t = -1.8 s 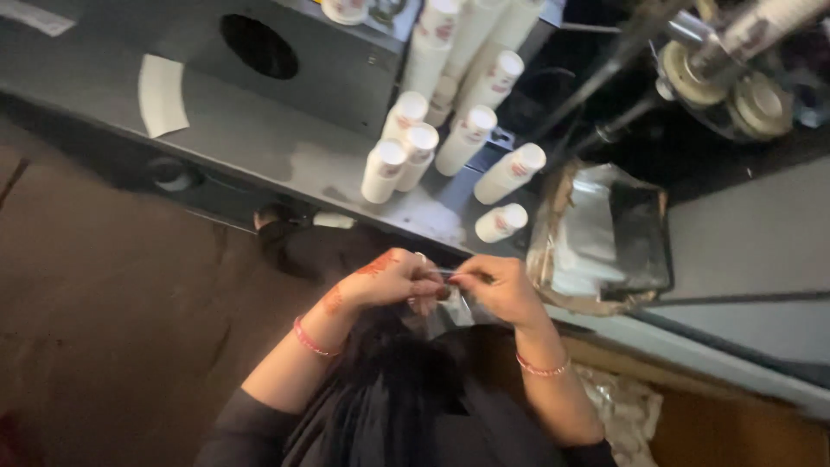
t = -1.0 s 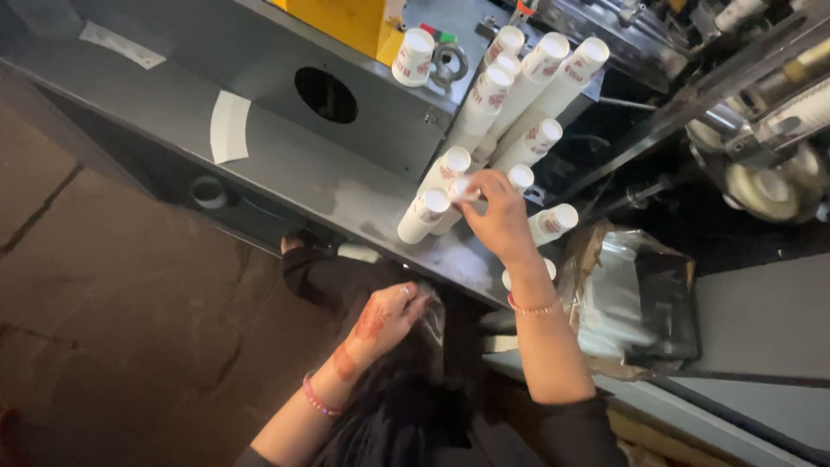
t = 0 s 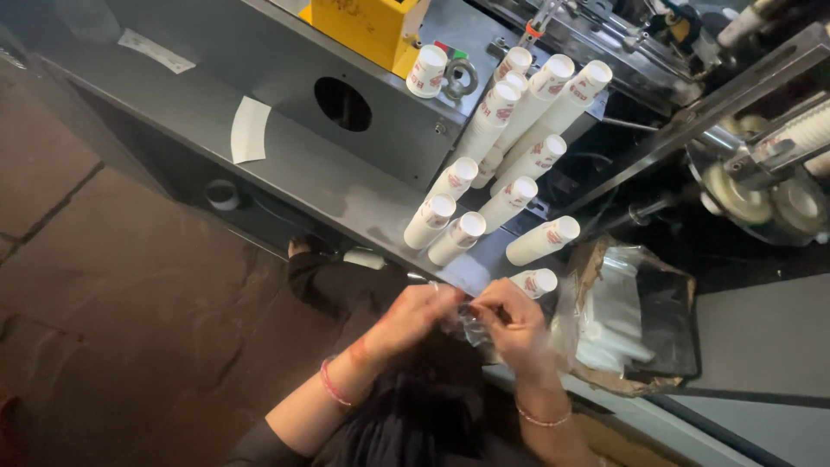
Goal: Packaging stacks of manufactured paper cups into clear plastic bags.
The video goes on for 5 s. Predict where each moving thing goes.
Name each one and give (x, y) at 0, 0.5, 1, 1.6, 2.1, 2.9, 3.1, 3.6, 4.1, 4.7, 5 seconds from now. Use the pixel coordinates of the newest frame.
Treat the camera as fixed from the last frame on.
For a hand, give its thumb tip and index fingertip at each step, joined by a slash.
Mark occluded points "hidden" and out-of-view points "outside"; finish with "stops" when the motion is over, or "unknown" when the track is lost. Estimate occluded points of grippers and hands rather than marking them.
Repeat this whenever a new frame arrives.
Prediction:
stack of white paper cups: (456, 237) (456, 237) (452, 318) (451, 383) hidden hidden hidden hidden hidden hidden hidden
stack of white paper cups: (508, 204) (508, 204) (508, 204) (508, 204) (508, 204) (508, 204) (508, 204) (496, 213) (456, 243) stops
clear plastic bag: (499, 331) (550, 232) (450, 331) (446, 388) hidden hidden hidden hidden hidden hidden hidden
clear plastic bag: hidden hidden hidden hidden (610, 335) (586, 328) (535, 321) (430, 350) (445, 330) (487, 316) (508, 349)
left hand: (454, 295)/(450, 315) (452, 225)/(457, 226) (440, 269)/(439, 262) (486, 362)/(482, 342) (472, 311)/(467, 314) (521, 322)/(522, 321) (480, 289)/(482, 286) (448, 307)/(438, 306) (460, 297)/(455, 289) (430, 267)/(433, 270) (457, 306)/(468, 291)
right hand: (475, 305)/(475, 308) (497, 215)/(494, 210) (471, 267)/(469, 261) (484, 383)/(497, 368) (620, 297)/(624, 288) (656, 318)/(651, 308) (602, 347)/(598, 343) (498, 206)/(514, 199) (458, 315)/(461, 295) (575, 284)/(582, 269) (466, 308)/(463, 290)

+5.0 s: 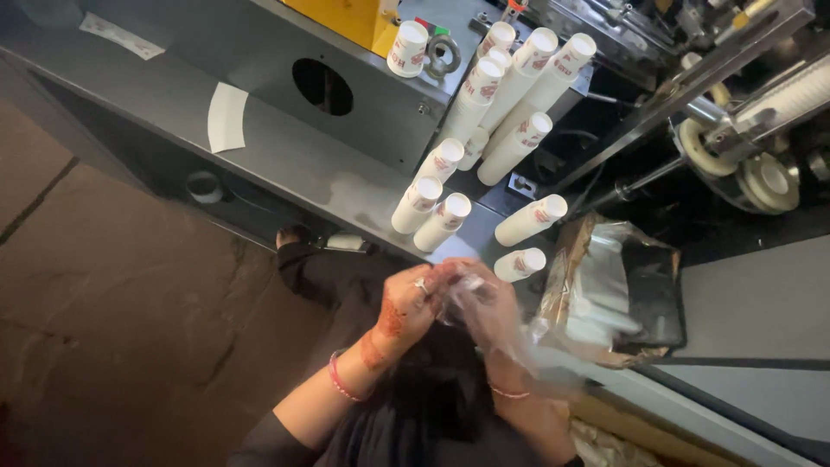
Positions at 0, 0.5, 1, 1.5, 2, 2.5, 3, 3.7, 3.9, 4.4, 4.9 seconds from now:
stack of white paper cups: (442, 222) (442, 222) (442, 222) (446, 291) (470, 363) (613, 417) hidden hidden hidden hidden hidden
stack of white paper cups: (530, 221) (530, 221) (530, 221) (530, 221) (530, 221) (530, 221) (530, 221) (530, 221) (530, 221) (530, 221) (451, 224)
clear plastic bag: (499, 324) (524, 330) (557, 209) (449, 308) (463, 369) (612, 422) hidden hidden hidden hidden hidden
clear plastic bag: hidden hidden hidden hidden hidden hidden (605, 279) (558, 257) (506, 287) (482, 273) (458, 350)
left hand: (448, 283)/(458, 267) (450, 273)/(449, 297) (438, 210)/(444, 211) (423, 257)/(419, 252) (484, 341)/(485, 299) (477, 301)/(477, 297) (473, 277)/(476, 273) (471, 279)/(459, 282) (459, 252)/(462, 256) (455, 258)/(456, 262) (475, 336)/(472, 330)
right hand: (457, 285)/(453, 267) (465, 284)/(470, 284) (482, 193)/(481, 189) (453, 243)/(453, 237) (530, 290)/(533, 292) (628, 294)/(627, 287) (630, 272)/(620, 258) (561, 217)/(555, 215) (550, 262)/(538, 262) (524, 253)/(526, 246) (461, 222)/(478, 202)

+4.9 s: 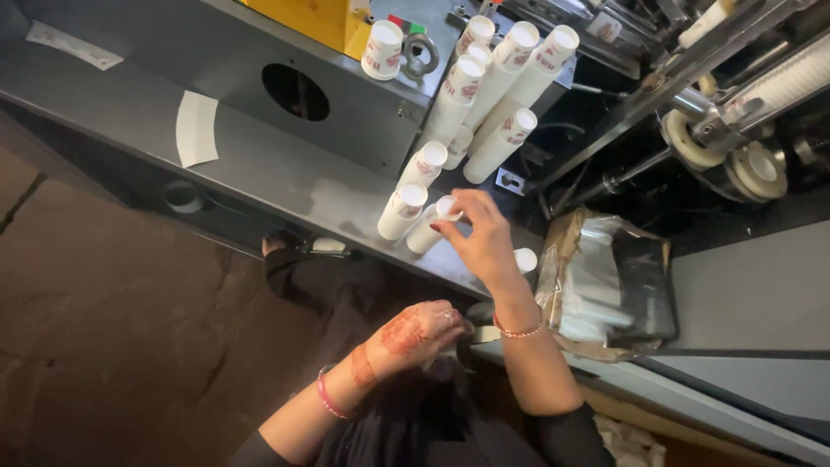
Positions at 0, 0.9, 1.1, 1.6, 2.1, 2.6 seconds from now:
stack of white paper cups: (432, 226) (431, 224) (431, 224) (421, 279) (453, 329) (620, 414)
clear plastic bag: (447, 353) (455, 314) (473, 275) (428, 271) (453, 328) (618, 408)
left hand: (463, 337)/(460, 331) (456, 329)/(448, 326) (450, 279)/(445, 277) (397, 267)/(398, 268) (456, 294)/(460, 282) (429, 293)/(427, 288)
right hand: (442, 224)/(458, 202) (445, 279)/(449, 279) (472, 237)/(471, 242) (429, 254)/(427, 245) (495, 274)/(497, 271) (590, 354)/(590, 345)

